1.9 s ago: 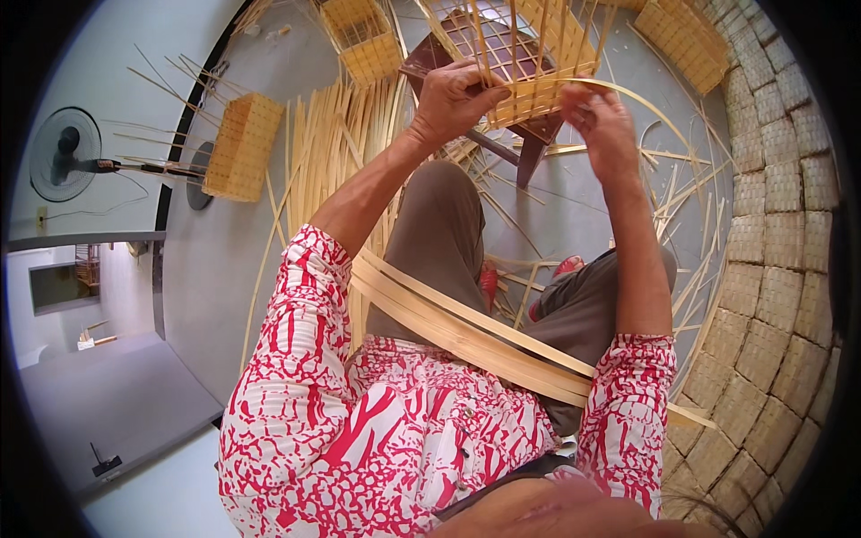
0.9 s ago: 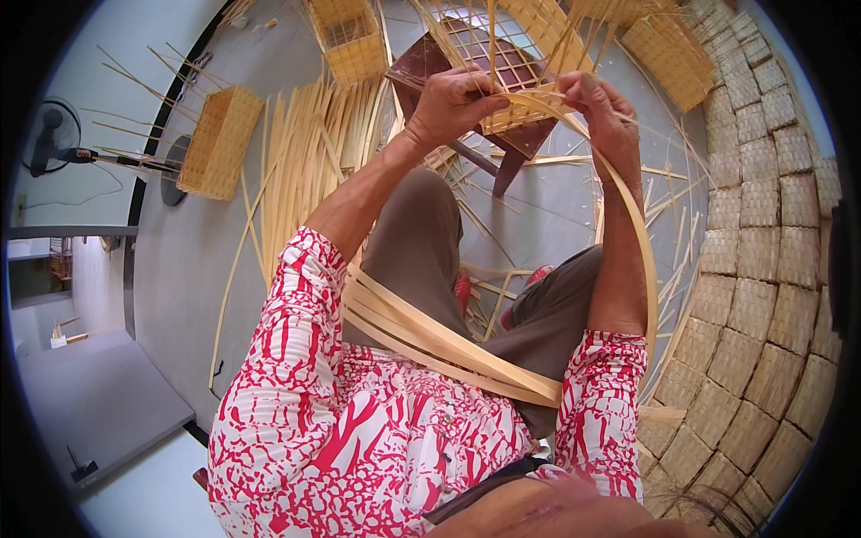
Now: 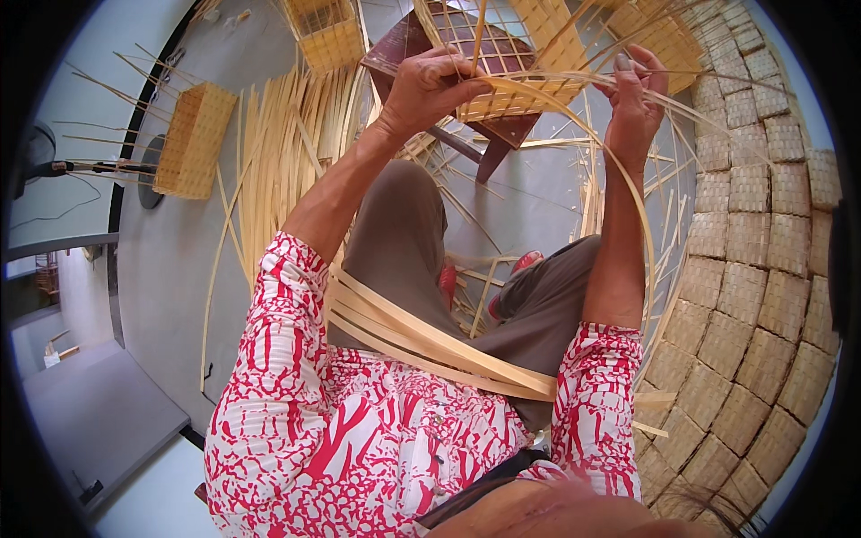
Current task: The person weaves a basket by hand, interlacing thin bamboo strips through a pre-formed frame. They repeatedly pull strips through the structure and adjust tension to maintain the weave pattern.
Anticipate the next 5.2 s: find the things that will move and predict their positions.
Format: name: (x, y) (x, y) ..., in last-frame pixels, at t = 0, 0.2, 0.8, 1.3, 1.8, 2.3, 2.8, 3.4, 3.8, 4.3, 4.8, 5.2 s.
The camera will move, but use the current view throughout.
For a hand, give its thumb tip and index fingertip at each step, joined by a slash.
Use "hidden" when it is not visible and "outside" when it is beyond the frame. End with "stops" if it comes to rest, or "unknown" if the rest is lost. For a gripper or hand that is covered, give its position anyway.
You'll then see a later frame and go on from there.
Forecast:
partly woven bamboo basket: (511, 51) (508, 51) (505, 61) (483, 80) (491, 44) (494, 85) (502, 114) (497, 128) (497, 66) (525, 39) stops
thin bamboo strip: (572, 114) (592, 106) (564, 71) (549, 95) (541, 97) (517, 104) (504, 125) (491, 127) (488, 94) (534, 75) (563, 113) (556, 121)
left hand: (483, 85)/(479, 77) (488, 75)/(482, 73) (461, 69)/(455, 70) (421, 61)/(415, 62) (428, 107)/(427, 96) (498, 100)/(494, 86) (481, 134)/(496, 127) (488, 134)/(490, 104) (459, 105)/(469, 83) (470, 79)/(466, 76) (484, 89)/(479, 83) (484, 86)/(480, 80)
right hand: (624, 65)/(628, 49) (652, 88)/(632, 75) (582, 105)/(633, 69) (569, 100)/(568, 96) (553, 110)/(546, 93) (517, 112)/(511, 96) (517, 118)/(547, 124) (504, 123)/(540, 124) (478, 91)/(511, 91) (553, 86)/(547, 75) (567, 65)/(547, 56) (566, 74)/(552, 62)

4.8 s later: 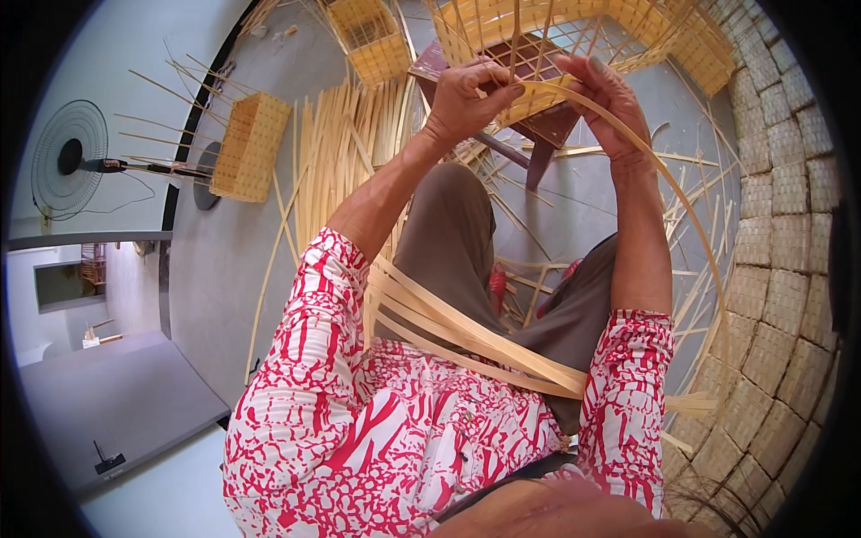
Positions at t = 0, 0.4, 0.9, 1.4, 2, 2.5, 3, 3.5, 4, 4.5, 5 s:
partly woven bamboo basket: (552, 43) (553, 43) (560, 49) (553, 57) (505, 59) (537, 60) (552, 57) (553, 40) (545, 46) (542, 53) (486, 58)
thin bamboo strip: (599, 110) (593, 119) (587, 86) (589, 78) (605, 94) (605, 90) (627, 99) (623, 121) (616, 128) (615, 85) (607, 101)
left hand: (521, 91)/(516, 85) (521, 87)/(517, 82) (512, 81)/(510, 78) (503, 79)/(505, 78) (423, 86)/(411, 71) (506, 47)/(504, 46) (549, 89)/(562, 77) (568, 83)/(569, 76) (567, 81)/(568, 73) (562, 72)/(561, 70) (484, 92)/(490, 80)
right hand: (597, 61)/(577, 54) (596, 70)/(582, 59) (644, 85)/(627, 80) (614, 87)/(600, 60) (628, 94)/(616, 97) (624, 89)/(614, 85) (636, 96)/(626, 92) (631, 99)/(618, 85) (602, 85)/(592, 71) (602, 102)/(601, 87) (619, 97)/(608, 97)

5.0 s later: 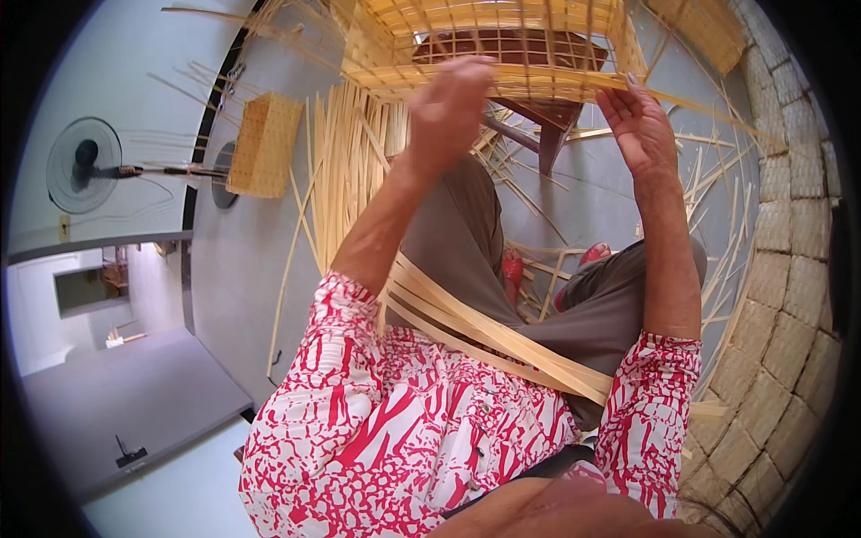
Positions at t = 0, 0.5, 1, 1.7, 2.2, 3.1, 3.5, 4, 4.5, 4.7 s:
partly woven bamboo basket: (491, 43) (496, 36) (488, 34) (492, 43) (489, 51) (500, 64) (521, 100) (537, 123) (524, 56) (506, 43)
thin bamboo strip: (619, 82) (626, 101) (622, 116) (631, 51) (624, 82) (569, 94) (546, 118) (535, 129) (542, 72) (553, 43)
left hand: (489, 78)/(494, 66) (568, 67)/(567, 62) (566, 64)/(563, 58) (559, 40)/(560, 36) (493, 52)/(490, 46) (536, 85)/(533, 80) (527, 129)/(527, 120) (520, 138)/(520, 117) (507, 91)/(499, 79) (487, 87)/(479, 80)
right hand: (630, 78)/(619, 78) (682, 100)/(675, 104) (595, 62)/(591, 37) (712, 85)/(689, 81) (636, 84)/(646, 60) (566, 95)/(570, 86) (548, 110)/(579, 109) (537, 122)/(573, 116) (545, 65)/(556, 53) (540, 81)/(538, 81)

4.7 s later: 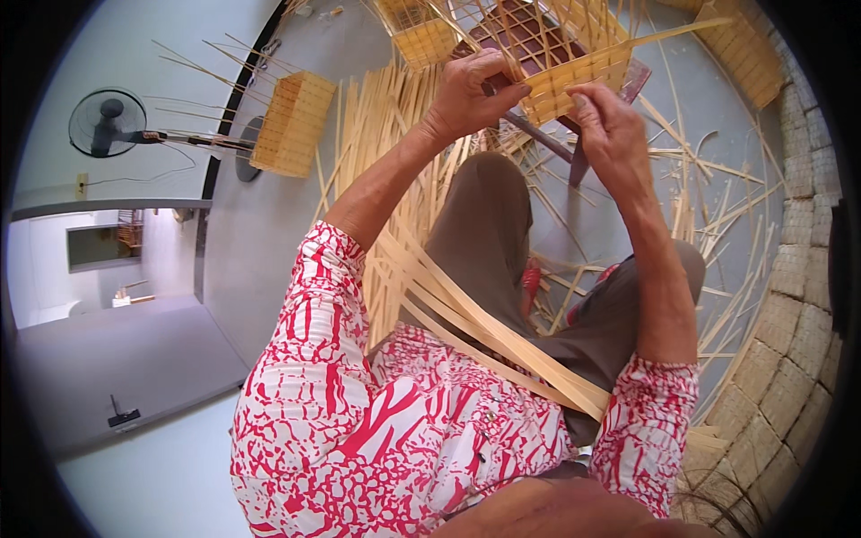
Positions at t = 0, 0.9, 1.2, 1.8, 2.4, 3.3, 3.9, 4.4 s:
partly woven bamboo basket: (552, 47) (526, 38) (533, 39) (545, 41) (551, 49) (526, 43) (586, 74) (590, 89)
thin bamboo strip: (599, 54) (615, 139) (617, 139) (620, 63) (620, 59) (611, 69) (609, 102) (603, 101)
left hand: (529, 89)/(521, 81) (545, 95)/(531, 81) (540, 99)/(530, 86) (535, 89)/(532, 77) (511, 92)/(509, 79) (497, 79)/(452, 48) (533, 55)/(518, 34) (587, 96)/(585, 91)
right hand: (583, 90)/(580, 89) (563, 71)/(552, 57) (580, 55)/(578, 29) (663, 39)/(652, 37) (646, 101)/(659, 35) (625, 78)/(619, 68) (616, 110)/(613, 103) (604, 107)/(603, 96)

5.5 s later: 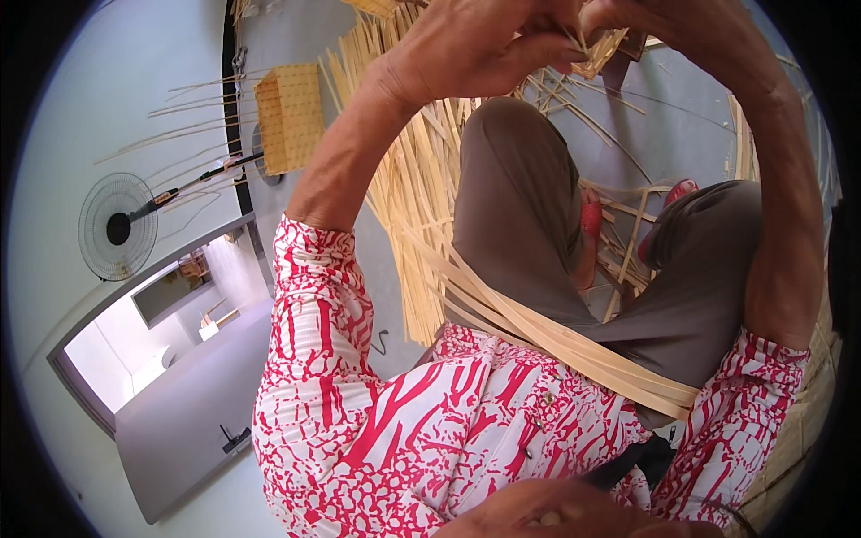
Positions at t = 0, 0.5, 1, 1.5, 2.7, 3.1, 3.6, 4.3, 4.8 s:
partly woven bamboo basket: (595, 34) outside outside outside outside outside outside hidden outside
thin bamboo strip: (585, 40) outside outside outside outside outside outside outside outside
left hand: (578, 43)/outside outside outside outside outside outside outside outside outside
right hand: (588, 28)/(655, 3) outside outside outside outside outside outside outside outside

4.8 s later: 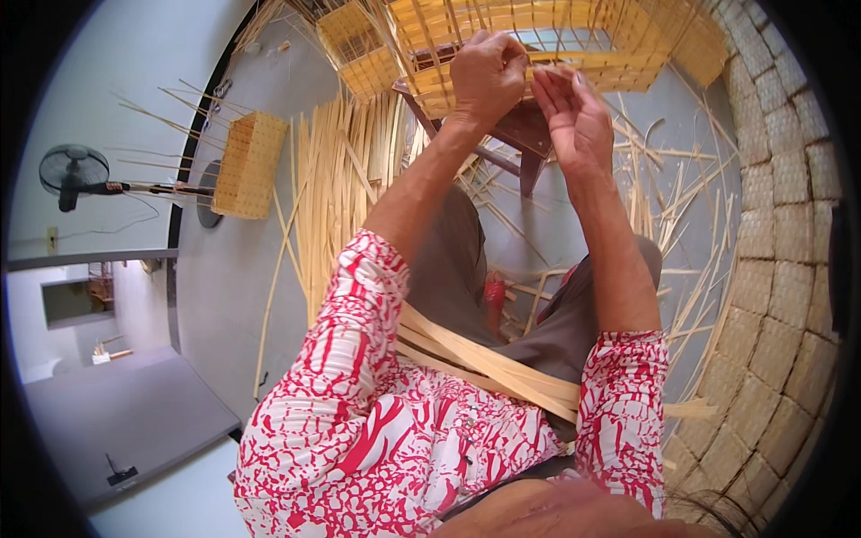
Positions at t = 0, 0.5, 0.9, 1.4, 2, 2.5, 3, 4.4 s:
partly woven bamboo basket: (531, 38) (516, 70) (490, 92) (478, 70) (466, 74) (475, 86) (468, 92) (464, 136)
thin bamboo strip: (554, 65) (556, 78) (552, 103) (564, 97) (557, 68) (572, 89) (541, 100) hidden
thin bamboo strip: (484, 352) (484, 352) (484, 352) (484, 352) (484, 352) (484, 352) (484, 352) (478, 277)
left hand: (522, 55)/(521, 50) (500, 72)/(495, 57) (507, 116)/(515, 106) (529, 86)/(531, 80) (532, 65)/(530, 61) (541, 85)/(543, 80) (511, 132)/(513, 109) (398, 251)/(406, 239)
right hand: (576, 73)/(563, 67) (573, 84)/(566, 89) (570, 103)/(562, 108) (573, 107)/(574, 81) (553, 90)/(554, 82) (598, 77)/(616, 78) (602, 88)/(606, 77) (528, 193)/(517, 192)

